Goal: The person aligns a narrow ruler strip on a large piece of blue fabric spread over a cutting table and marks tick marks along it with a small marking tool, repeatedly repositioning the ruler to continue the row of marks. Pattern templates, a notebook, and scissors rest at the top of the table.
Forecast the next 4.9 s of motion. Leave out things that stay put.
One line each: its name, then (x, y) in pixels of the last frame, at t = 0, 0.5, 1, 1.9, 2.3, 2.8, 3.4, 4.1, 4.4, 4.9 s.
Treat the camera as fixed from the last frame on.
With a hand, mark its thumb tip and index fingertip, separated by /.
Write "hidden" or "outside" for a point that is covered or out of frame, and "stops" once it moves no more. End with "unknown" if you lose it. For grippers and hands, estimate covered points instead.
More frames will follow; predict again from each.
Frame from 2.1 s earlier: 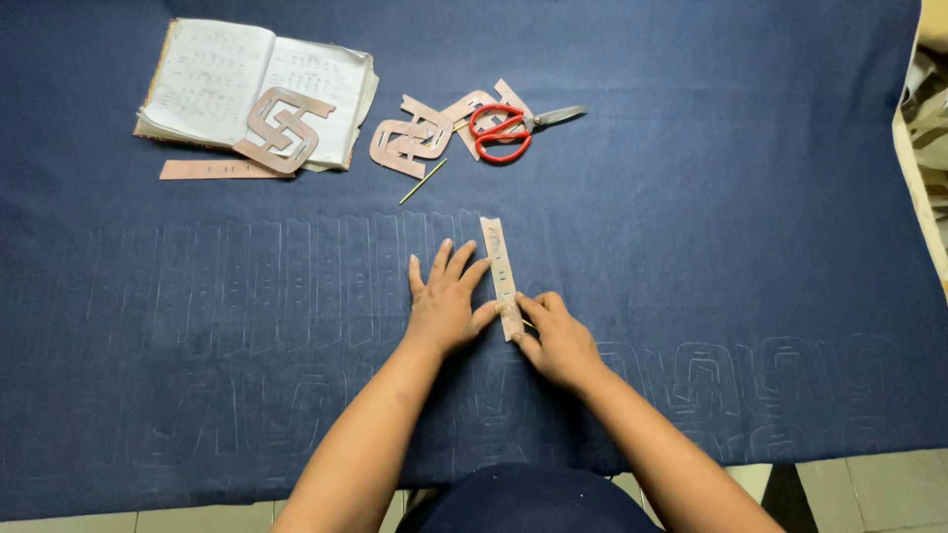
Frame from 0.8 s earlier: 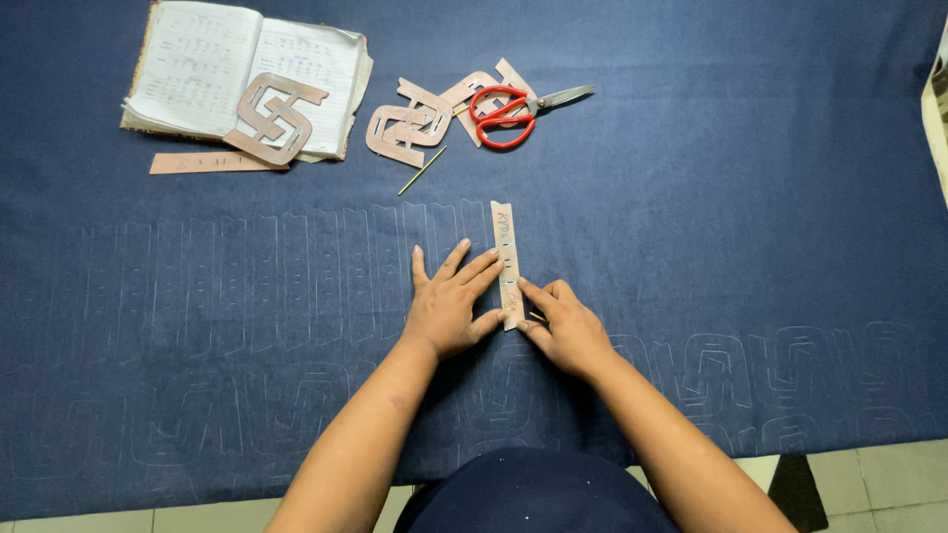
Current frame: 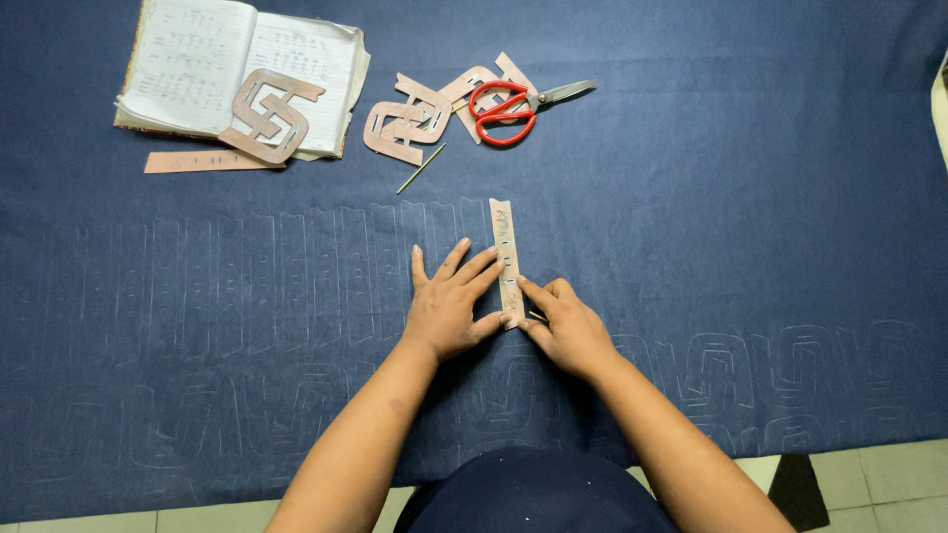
narrow pink slotted ruler strip with notched end: (507, 264) (505, 267) (510, 261) (515, 237) (536, 242) (554, 258) (562, 267) (565, 274) stops
small thin brass marking tool: (538, 314) (534, 321) (538, 315) (506, 221) (523, 189) (552, 198) (583, 291) (593, 324) (576, 331) (567, 293)
left hand: (512, 318)/(503, 259) (493, 306)/(500, 262) (515, 324)/(504, 262) (526, 281)/(517, 254) (541, 286)/(540, 272) (558, 302)/(559, 273) (564, 317)/(564, 282) (564, 314)/(564, 276) (559, 304)/(559, 278) (553, 282)/(559, 278)
right hand: (520, 325)/(518, 277) (520, 331)/(517, 283) (524, 325)/(524, 281) (500, 225)/(504, 224) (518, 185)/(518, 184) (546, 190)/(546, 186) (585, 291)/(582, 289) (595, 326)/(592, 321) (578, 335)/(575, 329) (568, 301)/(565, 295)

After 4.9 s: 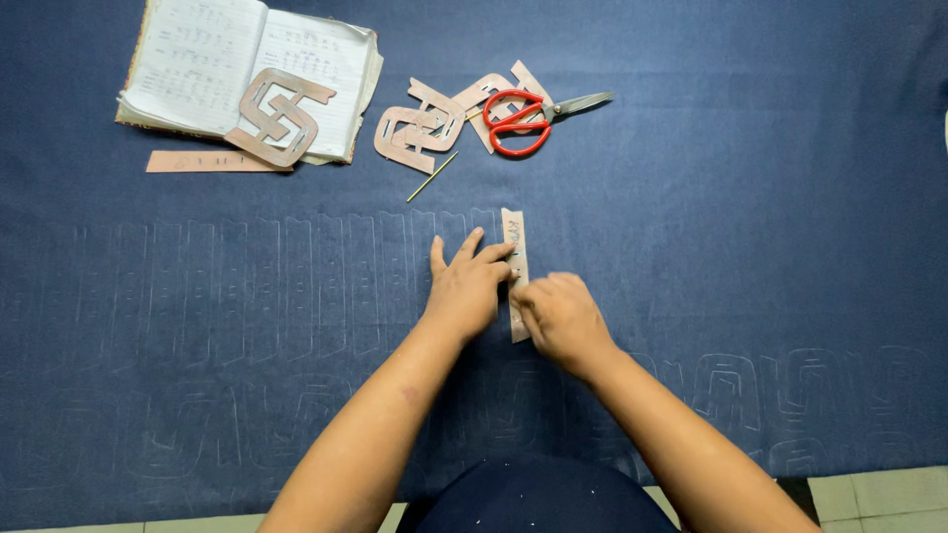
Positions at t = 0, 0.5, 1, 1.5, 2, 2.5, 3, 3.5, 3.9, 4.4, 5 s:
narrow pink slotted ruler strip with notched end: (517, 275) (517, 283) (514, 290) (512, 301) (508, 309) (529, 304) (518, 301) (519, 306) (513, 311) (492, 298) (487, 289)
small thin brass marking tool: (517, 296) (536, 302) (532, 289) (526, 286) (562, 305) (558, 342) (545, 345) (549, 349) (542, 347) (480, 302) (468, 215)
left hand: (504, 282)/(514, 277) (511, 310)/(509, 292) (507, 317)/(505, 301) (505, 326)/(505, 311) (499, 346)/(499, 310) (523, 349)/(520, 291) (510, 348)/(510, 289) (514, 365)/(512, 295) (505, 372)/(511, 317) (507, 350)/(495, 308) (500, 345)/(492, 318)
right hand: (518, 305)/(515, 299) (545, 307)/(542, 301) (532, 292)/(531, 284) (525, 282)/(523, 275) (567, 299)/(556, 291) (544, 367)/(545, 317) (530, 369)/(532, 315) (532, 374)/(534, 319) (534, 362)/(532, 326) (477, 300)/(483, 299) (461, 209)/(464, 206)

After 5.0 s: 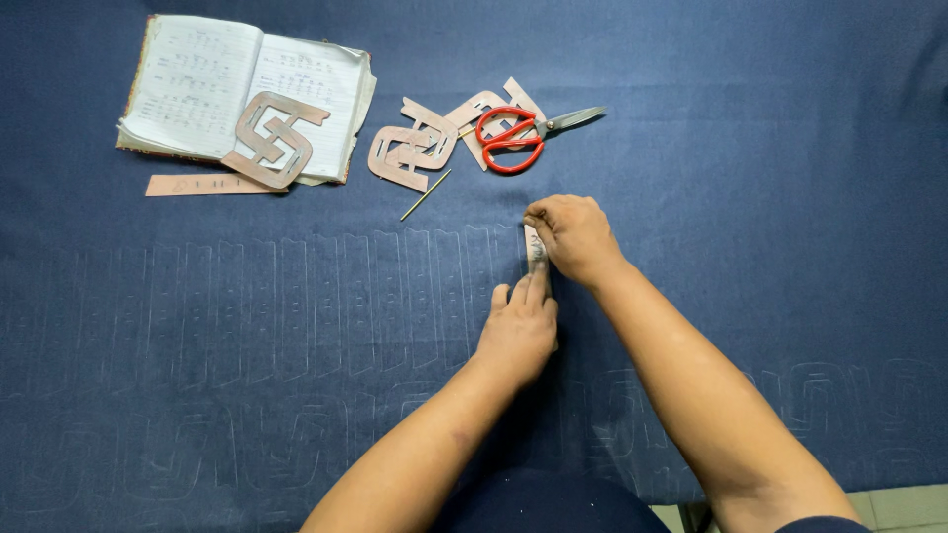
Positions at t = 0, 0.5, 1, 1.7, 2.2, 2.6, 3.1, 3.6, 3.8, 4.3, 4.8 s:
narrow pink slotted ruler strip with notched end: (539, 284) (543, 290) (545, 294) (540, 296) (540, 296) (543, 300) (549, 305) (549, 310) (549, 311) (549, 314) (560, 314)
small thin brass marking tool: (529, 219) (555, 222) (577, 351) (567, 365) (545, 336) (549, 367) (570, 325) (561, 314) (571, 308) (561, 294) (626, 313)
left hand: (552, 333)/(544, 310) (546, 319)/(547, 301) (545, 331)/(550, 291) (541, 348)/(538, 283) (518, 295)/(536, 284) (534, 323)/(539, 289) (540, 332)/(540, 302) (541, 337)/(540, 310) (543, 339)/(541, 312) (541, 344)/(539, 315) (561, 348)/(546, 292)
right hand: (523, 214)/(525, 212) (549, 215)/(552, 211) (582, 354)/(578, 345) (570, 371)/(568, 364) (545, 336)/(547, 331) (547, 367)/(550, 364) (571, 330)/(572, 323) (568, 317)/(565, 309) (573, 309)/(570, 302) (565, 297)/(562, 290) (628, 324)/(624, 296)

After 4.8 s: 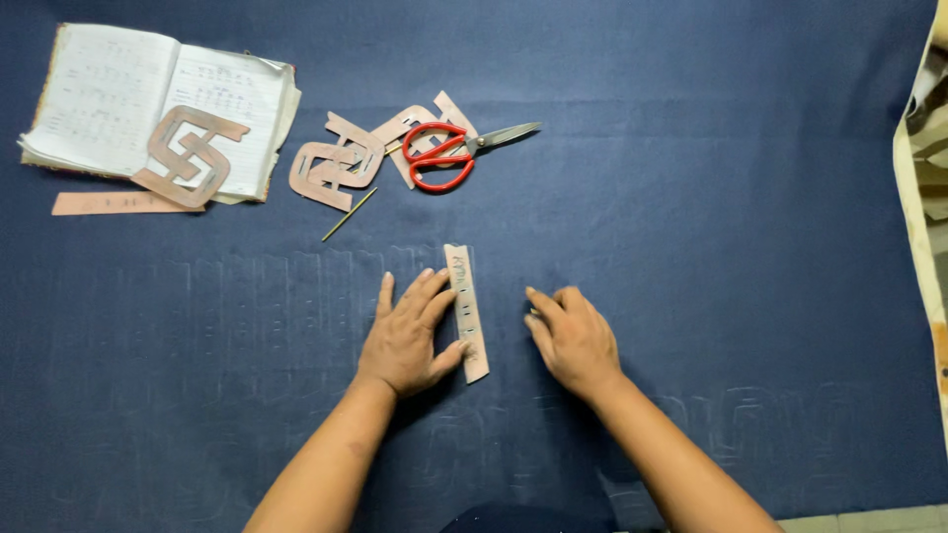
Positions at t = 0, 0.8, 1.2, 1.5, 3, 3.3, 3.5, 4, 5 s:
narrow pink slotted ruler strip with notched end: (467, 312) (478, 333) (486, 332) (485, 326) (473, 321) (475, 324) (479, 321) (474, 328) (476, 329)
small thin brass marking tool: (533, 311) (602, 345) (519, 372) (515, 371) (506, 364) (500, 321) (477, 301) (495, 354) (502, 349)
left hand: (466, 346)/(453, 290) (476, 372)/(466, 307) (479, 360)/(476, 307) (465, 344)/(478, 307) (470, 380)/(470, 312) (469, 378)/(474, 320) (480, 367)/(480, 344) (471, 386)/(471, 325) (469, 385)/(473, 332)
right hand: (534, 323)/(533, 295) (595, 346)/(599, 324) (502, 397)/(503, 341) (500, 391)/(501, 339) (491, 389)/(492, 334) (503, 332)/(501, 316) (481, 307)/(482, 294) (487, 401)/(488, 331) (491, 368)/(488, 337)

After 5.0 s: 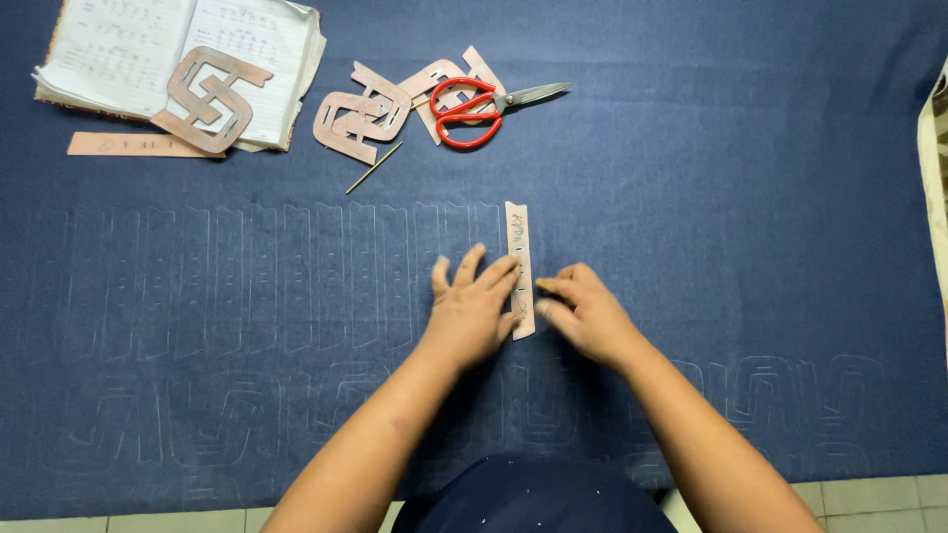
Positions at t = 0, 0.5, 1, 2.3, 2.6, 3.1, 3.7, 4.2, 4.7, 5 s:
narrow pink slotted ruler strip with notched end: (520, 269) (528, 275) (534, 281) (545, 290) (542, 291) stops
small thin brass marking tool: (547, 287) (519, 279) (522, 221) (569, 345) (567, 353) (549, 366) (544, 344) (546, 316) (545, 298) (546, 291)
left hand: (512, 322)/(516, 274) (535, 327)/(526, 298) (543, 318)/(536, 303) (543, 328)/(549, 281) (538, 330)/(544, 284) (536, 324)/(543, 290) (530, 309)/(538, 291) (529, 312)/(532, 296) (530, 312)/(525, 300) (534, 312)/(526, 304)
right hand: (536, 304)/(532, 277) (519, 283)/(519, 281) (518, 218)/(521, 217) (574, 346)/(570, 341) (575, 357)/(570, 351) (552, 369)/(549, 360) (544, 346)/(544, 339) (551, 318)/(548, 311) (552, 299)/(548, 294) (551, 293)/(547, 286)

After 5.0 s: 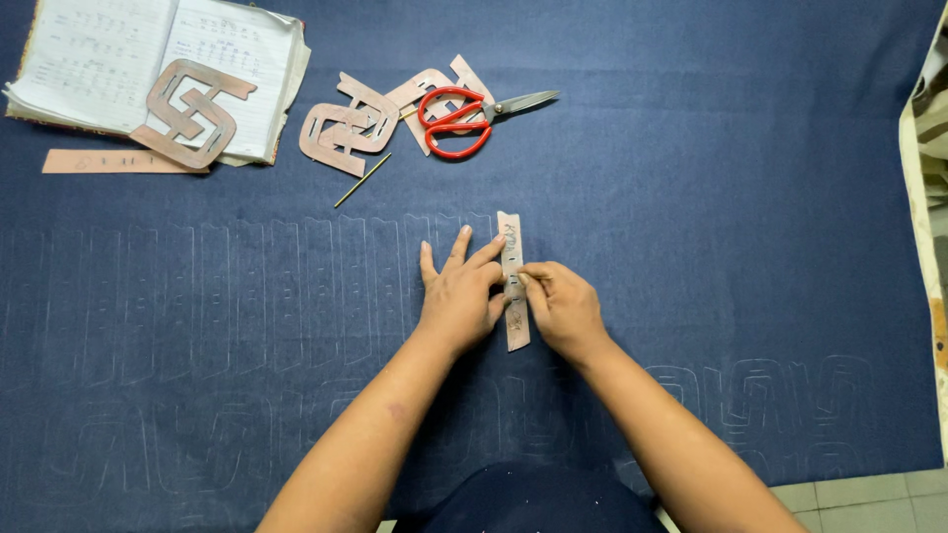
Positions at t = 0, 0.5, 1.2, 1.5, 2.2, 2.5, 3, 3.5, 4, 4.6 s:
narrow pink slotted ruler strip with notched end: (514, 280) (517, 286) (551, 288) (549, 289) (544, 287) (543, 288) (537, 287) (535, 285) (536, 279) (539, 288)
small thin brass marking tool: (521, 274) (525, 260) (577, 325) (573, 329) (569, 328) (567, 329) (559, 271) (530, 275) (531, 211) (553, 227)
left hand: (509, 298)/(501, 289) (510, 305)/(502, 294) (544, 325)/(543, 273) (541, 326)/(541, 272) (540, 336)/(539, 272) (540, 336)/(537, 272) (546, 331)/(535, 288) (544, 335)/(538, 312) (546, 322)/(540, 303) (545, 317)/(545, 297)
right hand: (526, 276)/(522, 269) (530, 260)/(525, 254) (569, 344)/(565, 299) (562, 348)/(560, 301) (555, 356)/(557, 299) (552, 355)/(555, 300) (565, 279)/(560, 268) (528, 276)/(533, 274) (529, 209)/(527, 205) (550, 223)/(552, 220)

